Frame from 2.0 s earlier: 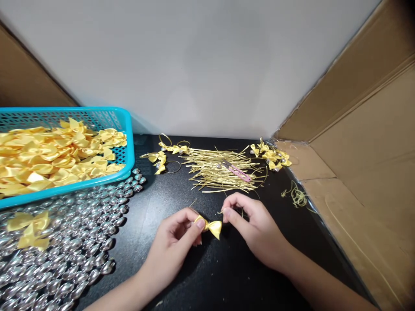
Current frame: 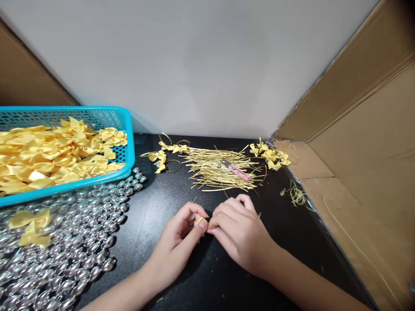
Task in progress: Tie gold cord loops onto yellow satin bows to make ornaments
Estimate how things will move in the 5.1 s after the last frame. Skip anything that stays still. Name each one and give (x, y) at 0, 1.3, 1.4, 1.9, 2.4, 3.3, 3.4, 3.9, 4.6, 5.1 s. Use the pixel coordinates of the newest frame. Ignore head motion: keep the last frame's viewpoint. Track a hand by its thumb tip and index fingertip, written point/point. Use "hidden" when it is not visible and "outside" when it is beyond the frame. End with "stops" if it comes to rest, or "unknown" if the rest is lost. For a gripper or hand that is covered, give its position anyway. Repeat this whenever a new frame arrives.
yellow satin bow: (202, 222) (213, 222) (212, 219) (201, 210) (199, 210) (201, 211) (202, 210) (209, 225) (213, 225) (206, 223)
pink thread snips: (236, 171) (240, 166) (250, 164) (222, 209) (219, 211) (223, 210) (233, 206) (239, 196) (234, 223) (223, 250)
left hand: (207, 219)/(206, 223) (214, 226)/(224, 215) (212, 224)/(220, 211) (200, 212)/(205, 198) (198, 214)/(203, 198) (200, 213)/(206, 198) (201, 213)/(206, 195) (200, 228)/(204, 227) (208, 231)/(212, 234) (212, 222)/(207, 230)
right hand: (212, 225)/(214, 233) (248, 170)/(244, 167) (252, 168)/(249, 164) (221, 213)/(226, 217) (220, 213)/(225, 220) (226, 209)/(229, 219) (231, 208)/(233, 215) (232, 198)/(235, 192) (215, 229)/(220, 225) (211, 228)/(216, 236)

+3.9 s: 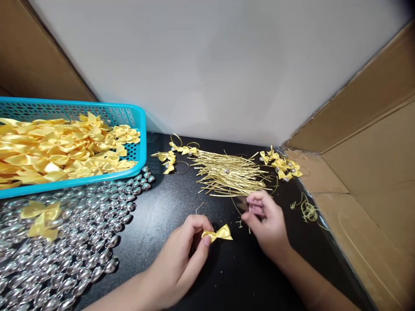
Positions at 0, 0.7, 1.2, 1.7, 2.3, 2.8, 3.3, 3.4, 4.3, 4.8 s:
yellow satin bow: (217, 234) (221, 235) (214, 232) (215, 232) (216, 240) (217, 243) (218, 240) (218, 238) (218, 232) (219, 233)
pink thread snips: (250, 206) (246, 236) (234, 267) (241, 257) (236, 232) (238, 232) (258, 182) (255, 178) (254, 184) (254, 184)
left hand: (207, 237)/(211, 237) (215, 240)/(218, 244) (222, 232)/(214, 240) (222, 235)/(217, 235) (220, 241)/(206, 240) (222, 242)/(205, 242) (223, 244)/(216, 232) (223, 244)/(220, 230) (218, 231)/(214, 246) (216, 229)/(212, 249)
right hand: (243, 208)/(245, 201) (224, 240)/(228, 235) (219, 238)/(224, 247) (230, 263)/(229, 229) (235, 239)/(240, 233) (236, 235)/(244, 233) (255, 188)/(254, 185) (253, 183)/(254, 181) (225, 227)/(224, 249) (229, 226)/(225, 247)

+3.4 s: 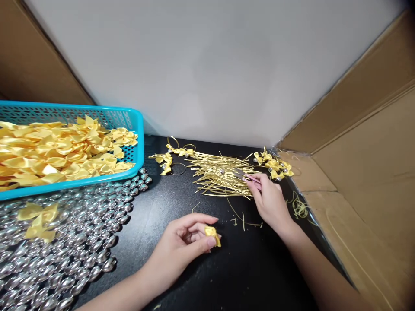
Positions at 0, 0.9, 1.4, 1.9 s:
left hand: (218, 240)/(215, 228) (213, 227)/(210, 243) (211, 225)/(208, 245) (218, 231)/(212, 240)
right hand: (247, 182)/(248, 181) (220, 223)/(219, 244) (223, 222)/(220, 243) (216, 233)/(222, 251)

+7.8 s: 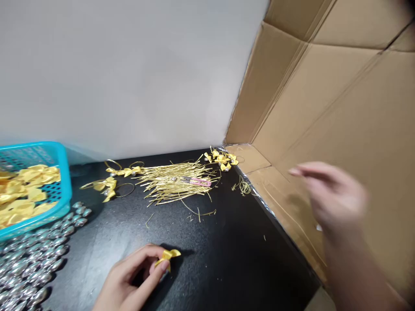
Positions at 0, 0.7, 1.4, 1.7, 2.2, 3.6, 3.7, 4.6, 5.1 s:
yellow satin bow: (167, 257) (165, 254) (160, 256) (162, 260) (166, 248) (165, 249) (164, 249) (165, 257) (166, 257)
long gold cord with needle: (289, 216) (287, 216) (230, 227) (222, 234) (219, 236) (218, 241) stops
left hand: (168, 266)/(169, 264) (167, 262)/(168, 258) (155, 261)/(162, 259) (158, 273)/(163, 263) (166, 258)/(166, 236) (163, 256)/(168, 247) (164, 256)/(167, 244) (164, 264)/(170, 244) (163, 265)/(169, 246)
right hand: (280, 190)/(275, 182) (257, 167)/(260, 165) (195, 225)/(191, 232) (187, 244)/(185, 253) (184, 255)/(183, 262) (186, 252)/(184, 261) (184, 256)/(180, 264) (179, 256)/(180, 267) (179, 258)/(180, 269)

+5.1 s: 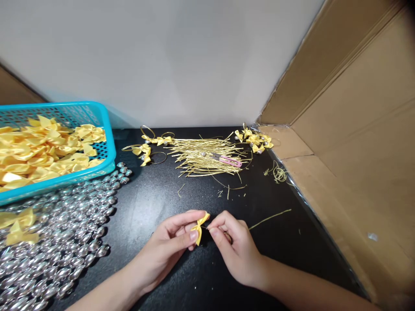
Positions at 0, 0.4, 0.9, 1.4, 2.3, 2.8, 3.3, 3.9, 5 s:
yellow satin bow: (200, 226) (200, 229) (201, 227) (203, 234) (210, 237) (206, 237) (206, 224) (205, 222) (189, 209)
long gold cord with needle: (254, 225) (253, 226) (255, 224) (261, 220) (269, 221) (266, 224) (238, 210) (310, 200) (272, 210)
left hand: (199, 233)/(201, 216) (203, 236)/(205, 220) (203, 235)/(206, 217) (208, 243)/(210, 215) (211, 240)/(210, 229) (213, 241)/(207, 217) (209, 229)/(205, 217) (208, 227)/(212, 214) (189, 212)/(191, 194)
right hand: (211, 230)/(212, 239) (209, 229)/(211, 240) (213, 228)/(210, 230) (210, 230)/(203, 232) (207, 244)/(208, 237) (207, 232)/(202, 236) (277, 169)/(267, 179) unknown

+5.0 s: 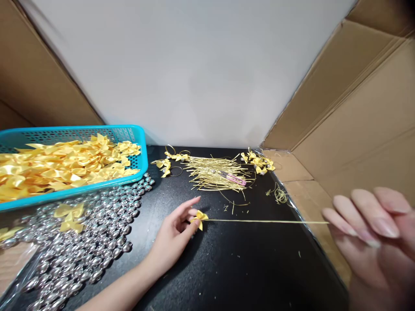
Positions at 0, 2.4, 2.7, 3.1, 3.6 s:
yellow satin bow: (200, 218) (202, 215) (202, 214) (207, 216) (211, 223)
long gold cord with needle: (269, 221) (264, 226) (241, 226) (219, 227) (218, 230)
left hand: (201, 220)/(202, 205) (201, 221)/(203, 208) (201, 220)/(203, 208) (202, 226)/(205, 212) (208, 228)/(213, 216)
right hand: (392, 210)/(397, 219) (364, 223)/(359, 236) (298, 216)/(293, 225) (232, 232)/(231, 239) (226, 233)/(226, 235)

